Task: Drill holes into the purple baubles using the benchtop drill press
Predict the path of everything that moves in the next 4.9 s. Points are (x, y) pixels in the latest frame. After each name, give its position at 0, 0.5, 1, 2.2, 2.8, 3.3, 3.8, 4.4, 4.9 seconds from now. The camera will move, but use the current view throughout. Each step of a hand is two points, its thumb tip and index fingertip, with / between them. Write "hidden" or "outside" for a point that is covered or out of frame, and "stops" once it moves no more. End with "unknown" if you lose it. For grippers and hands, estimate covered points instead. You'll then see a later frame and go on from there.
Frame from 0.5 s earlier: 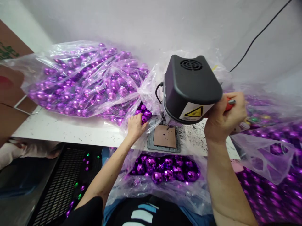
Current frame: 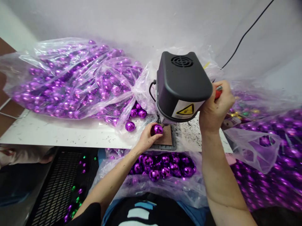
drill press lever with red grip: (218, 94) (219, 94) (219, 93) (203, 136) (196, 138) (222, 104) (222, 104) (218, 91) (218, 91)
purple faceted bauble: (158, 130) (162, 131) (163, 131) (163, 132) (162, 131) (162, 138) hidden hidden hidden
purple faceted bauble: (130, 126) (130, 126) (130, 126) (130, 126) (130, 126) (130, 126) (133, 126) (152, 129) (158, 130)
left hand: (162, 134)/(158, 124) (164, 135)/(163, 125) (166, 134)/(163, 126) (166, 134)/(163, 126) (166, 135)/(163, 126) (167, 143)/(164, 133) (135, 125)/(133, 120) (153, 128)/(153, 125) (162, 134)/(159, 125)
right hand: (214, 79)/(206, 93) (215, 79)/(206, 93) (216, 80)/(207, 93) (195, 131)/(198, 126) (189, 134)/(189, 131) (219, 94)/(207, 99) (217, 92)/(207, 100) (219, 79)/(208, 93) (218, 78)/(207, 92)

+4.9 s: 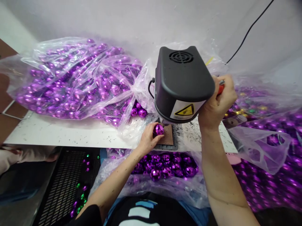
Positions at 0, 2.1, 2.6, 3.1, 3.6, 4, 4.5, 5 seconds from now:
drill press lever with red grip: (220, 89) hidden (223, 105) (223, 100) (224, 96) (222, 89) stops
purple faceted bauble: (143, 113) (143, 113) (143, 113) (143, 113) (145, 113) (152, 128) (160, 129) (162, 129)
left hand: (162, 134)/(159, 124) (166, 133)/(163, 126) (167, 137)/(164, 128) (149, 168)/(155, 155) (148, 114)/(145, 109) (153, 123)/(153, 125) (164, 132)/(161, 124) (166, 132)/(163, 124)

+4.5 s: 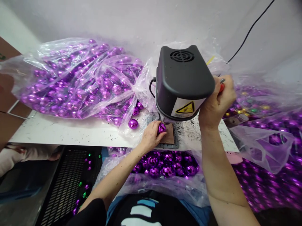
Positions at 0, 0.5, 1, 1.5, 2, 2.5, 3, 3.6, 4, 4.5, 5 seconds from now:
drill press lever with red grip: (221, 87) (221, 87) (222, 87) (217, 124) (206, 134) (203, 137) (192, 135) (224, 91) (223, 90) (221, 90) (220, 89)
left hand: (165, 131)/(162, 123) (167, 131)/(164, 123) (168, 133)/(165, 124) (168, 134)/(165, 124) (167, 133)/(165, 125) (168, 133)/(165, 125) (168, 133)/(165, 126) (171, 166)/(173, 154) (153, 154)/(151, 149) (168, 167)/(165, 155) (131, 129)/(137, 123)
right hand: (220, 77)/(213, 92) (221, 77)/(210, 92) (220, 78)/(210, 91) (204, 119)/(205, 116) (194, 131)/(198, 125) (191, 133)/(192, 129) (187, 134)/(185, 130) (222, 80)/(211, 93) (221, 81)/(212, 92) (219, 79)/(212, 92) (218, 77)/(209, 90)

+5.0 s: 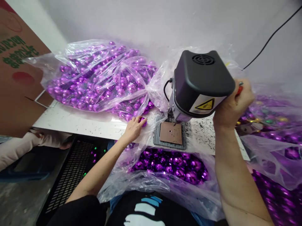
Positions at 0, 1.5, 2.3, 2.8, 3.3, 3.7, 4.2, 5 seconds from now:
drill press lever with red grip: (239, 90) (240, 89) (220, 134) (210, 136) (203, 137) (243, 102) (238, 89) (238, 89)
purple faceted bauble: (142, 121) (173, 129) (173, 129) (173, 130) (173, 129) (173, 129) hidden hidden
left hand: (140, 125)/(147, 120) (176, 133)/(174, 125) (176, 133)/(174, 125) (176, 134)/(173, 125) (177, 133)/(173, 125) (176, 133)/(173, 125) (151, 117)/(154, 112) (168, 124)/(166, 120)
right hand: (239, 79)/(226, 92) (242, 77)/(226, 92) (209, 129)/(210, 125) unknown

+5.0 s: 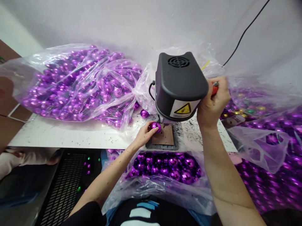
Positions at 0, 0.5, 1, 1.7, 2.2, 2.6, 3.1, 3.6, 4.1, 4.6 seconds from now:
drill press lever with red grip: (214, 89) (216, 89) (216, 88) (206, 134) (202, 136) (209, 125) (219, 108) (215, 90) stops
purple faceted bauble: (156, 127) (164, 130) (164, 130) (164, 131) (164, 131) (164, 131) (164, 131) hidden hidden hidden
purple faceted bauble: (144, 114) (144, 114) (144, 114) (144, 114) (144, 114) (144, 114) (144, 114) (144, 114) (146, 123) (159, 128)
left hand: (158, 127)/(156, 123) (166, 134)/(163, 127) (168, 134)/(165, 126) (168, 134)/(164, 126) (167, 134)/(164, 126) (167, 134)/(164, 126) (167, 133)/(164, 126) (151, 139)/(150, 128) (148, 120)/(149, 121) (162, 129)/(159, 124)
right hand: (210, 78)/(203, 88) (212, 77)/(204, 88) (213, 79)/(204, 89) (193, 129)/(197, 126) (191, 132)/(192, 128) unknown

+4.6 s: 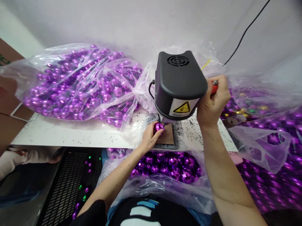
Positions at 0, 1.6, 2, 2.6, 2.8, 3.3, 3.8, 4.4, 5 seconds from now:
drill press lever with red grip: (214, 89) (204, 132) (203, 136) (194, 137) (204, 135) (217, 94) (216, 94) (214, 92) (214, 91)
purple faceted bauble: (159, 127) (164, 131) (165, 131) (164, 131) (164, 131) (162, 155) hidden hidden hidden
left hand: (162, 129)/(159, 123) (167, 134)/(164, 126) (167, 134)/(164, 126) (167, 134)/(164, 126) (167, 134)/(164, 126) (168, 159)/(166, 142) (118, 113)/(118, 112) (135, 116)/(133, 109) (130, 111)/(128, 103)
right hand: (208, 76)/(202, 88) (195, 127)/(197, 125) (192, 130)/(193, 129) (186, 132)/(184, 130) (194, 129)/(193, 124) (209, 81)/(205, 94) (210, 79)/(206, 94) (205, 79)/(203, 92) (204, 79)/(202, 90)

